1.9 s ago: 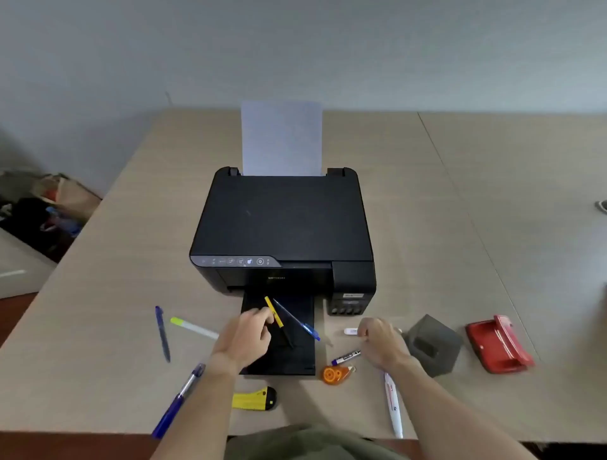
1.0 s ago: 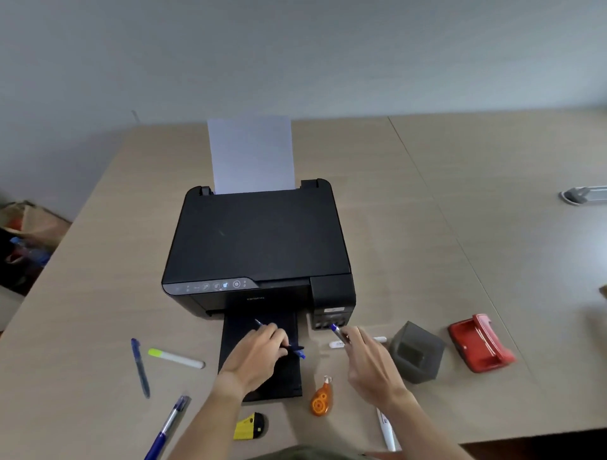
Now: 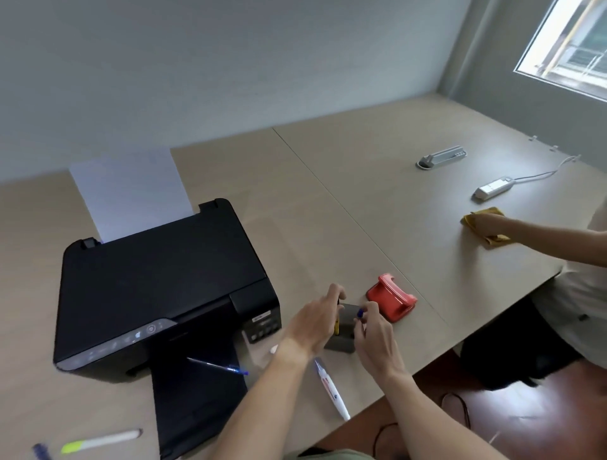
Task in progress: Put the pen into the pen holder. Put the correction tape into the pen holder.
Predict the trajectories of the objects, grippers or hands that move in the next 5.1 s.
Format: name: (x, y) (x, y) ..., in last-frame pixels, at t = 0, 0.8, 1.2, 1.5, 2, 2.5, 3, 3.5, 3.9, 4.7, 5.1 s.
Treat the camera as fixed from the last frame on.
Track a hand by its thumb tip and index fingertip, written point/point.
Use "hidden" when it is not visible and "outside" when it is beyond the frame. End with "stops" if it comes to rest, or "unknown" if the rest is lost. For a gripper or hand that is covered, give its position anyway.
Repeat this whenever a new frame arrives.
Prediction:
thin blue ballpoint pen: (218, 366) (218, 366) (213, 365) (252, 367) (304, 309) (335, 282) (332, 319) hidden hidden hidden hidden
short marker with blue cap: (359, 318) (332, 331) (332, 331) (332, 331) (332, 331) (332, 331) (332, 331) (332, 331) (332, 331) (332, 331) hidden
thick white marker: (332, 390) (332, 390) (326, 379) (343, 373) (370, 327) (368, 308) (350, 331) stops
white pen with pink cap: (288, 331) (288, 331) (288, 331) (288, 331) (288, 331) (288, 331) (288, 331) (288, 331) (270, 331) (282, 350) (297, 292)
orange correction tape: (274, 404) (274, 404) (274, 404) (274, 404) (274, 404) (274, 404) (274, 404) (274, 404) (274, 399) (291, 356) (299, 335)
left hand: (340, 302)/(339, 300) (241, 378)/(257, 375) (224, 391)/(241, 374) (233, 398)/(250, 378) (310, 312)/(314, 300) (339, 279)/(339, 271) (332, 297)/(332, 293) (273, 349)/(284, 342) (275, 407)/(269, 375) (265, 382)/(273, 356) (294, 334)/(305, 331)
right hand: (361, 322)/(359, 317) (337, 386)/(342, 387) (331, 388)/(336, 383) (346, 387)/(344, 378) (362, 330)/(362, 329) (362, 310)/(364, 300) (373, 343)/(372, 341) (316, 366)/(312, 365) (293, 362)/(277, 346) (293, 343)/(287, 331) (304, 298)/(297, 280)

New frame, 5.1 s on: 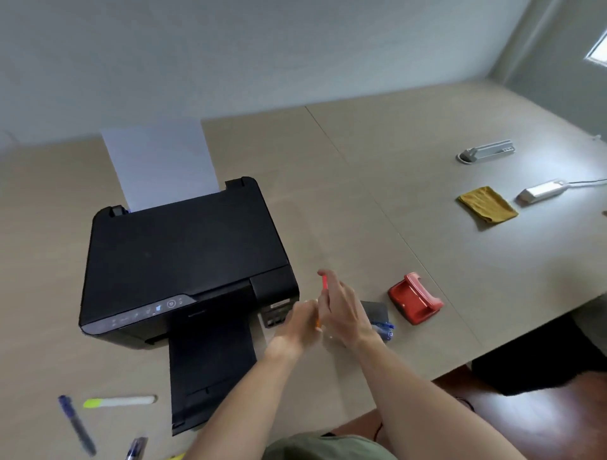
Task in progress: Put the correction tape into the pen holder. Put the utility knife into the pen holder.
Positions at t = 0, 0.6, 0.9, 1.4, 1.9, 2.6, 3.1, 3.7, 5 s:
white pen with pink cap: (325, 289) (391, 290) (378, 312) (374, 312) stops
orange correction tape: (318, 327) (358, 297) (363, 306) hidden hidden hidden hidden hidden hidden
thick blue and silver pen: (135, 451) (135, 451) (135, 451) (135, 451) (135, 451) outside outside outside (356, 290)
yellow utility knife: (181, 457) (181, 457) (181, 457) (181, 457) (181, 457) (181, 457) outside (178, 444) (390, 307)
left hand: (312, 325)/(323, 324) (368, 306)/(363, 289) (371, 312)/(366, 298) (332, 301)/(330, 315) (193, 364)/(193, 373) (125, 455)/outside outside outside (362, 291)/(363, 265)
right hand: (327, 290)/(320, 271) (393, 290)/(386, 280) (404, 296)/(398, 302) (363, 294)/(364, 304) (289, 330)/(294, 334) (290, 332)/(299, 343) (178, 440)/(194, 429) (181, 450)/(180, 436) (390, 308)/(395, 307)

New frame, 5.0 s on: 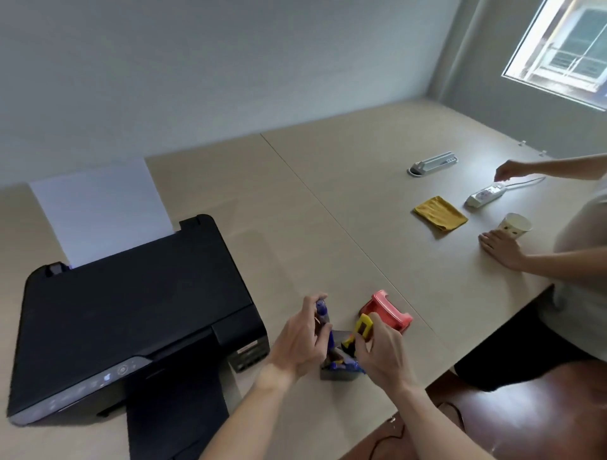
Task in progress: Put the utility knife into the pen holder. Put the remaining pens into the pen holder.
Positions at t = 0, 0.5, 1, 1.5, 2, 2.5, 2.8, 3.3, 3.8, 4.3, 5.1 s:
thick blue and silver pen: (323, 322) (329, 336) (329, 336) (329, 336) (329, 336) (329, 336) (329, 336) (329, 336) (329, 336) (329, 336) hidden
yellow utility knife: (360, 332) (351, 352) stops
blue capped ballpoint pen: outside outside outside outside outside outside outside outside (205, 408) (297, 342) (328, 339)
white highlighter with neon yellow cap: outside outside outside outside outside outside outside (106, 428) (232, 381) (321, 323) (362, 341)
left hand: (329, 323)/(327, 296) (329, 335)/(332, 311) (226, 390)/(228, 405) outside outside outside outside outside (193, 419)/(198, 414) (281, 349)/(278, 361) (330, 337)/(330, 336)
right hand: (359, 336)/(363, 335) (384, 383)/(378, 380) (296, 400)/(300, 409) (149, 427)/(160, 434) outside outside outside (137, 419)/(134, 425) (255, 366)/(256, 373) (350, 314)/(344, 323) (376, 334)/(370, 337)

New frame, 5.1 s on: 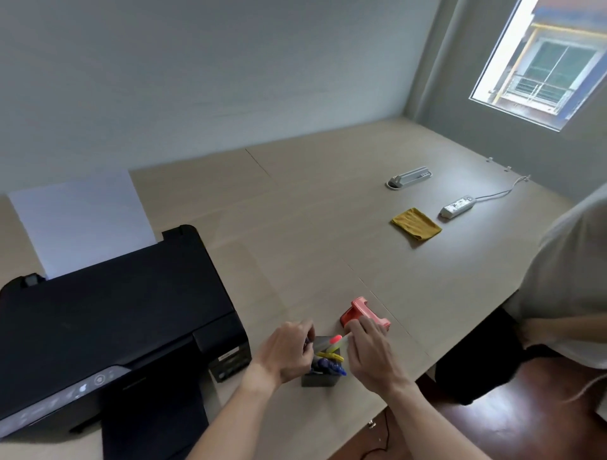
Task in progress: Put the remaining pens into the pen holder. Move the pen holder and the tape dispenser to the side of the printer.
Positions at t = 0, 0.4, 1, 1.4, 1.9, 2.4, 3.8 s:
white pen with pink cap: (334, 341) (334, 341) (331, 341) (311, 317) (277, 278) (247, 248) (222, 234)
yellow utility knife: (333, 357) (333, 357) (334, 365) (317, 338) (286, 296) (257, 264) (230, 240)
white highlighter with neon yellow cap: (340, 343) (338, 348) (339, 353) (321, 327) (286, 284) (255, 252) (232, 235)
dark gray pen holder: (322, 363) (322, 363) (324, 362) (310, 338) (278, 299) (250, 268) (219, 246)
red hole punch: (365, 318) (365, 318) (365, 318) (359, 317) (360, 308) (298, 264) (254, 243)
left hand: (309, 341)/(309, 340) (307, 344)/(314, 335) (336, 376)/(325, 332) (306, 344)/(306, 312) (267, 302)/(266, 279) (237, 264)/(235, 252) (240, 279)/(226, 245)
right hand: (352, 336)/(347, 340) (350, 352)/(341, 337) (381, 357)/(372, 344) (363, 325)/(365, 300) (333, 314)/(348, 299) (288, 265)/(287, 267) (271, 277)/(270, 280)

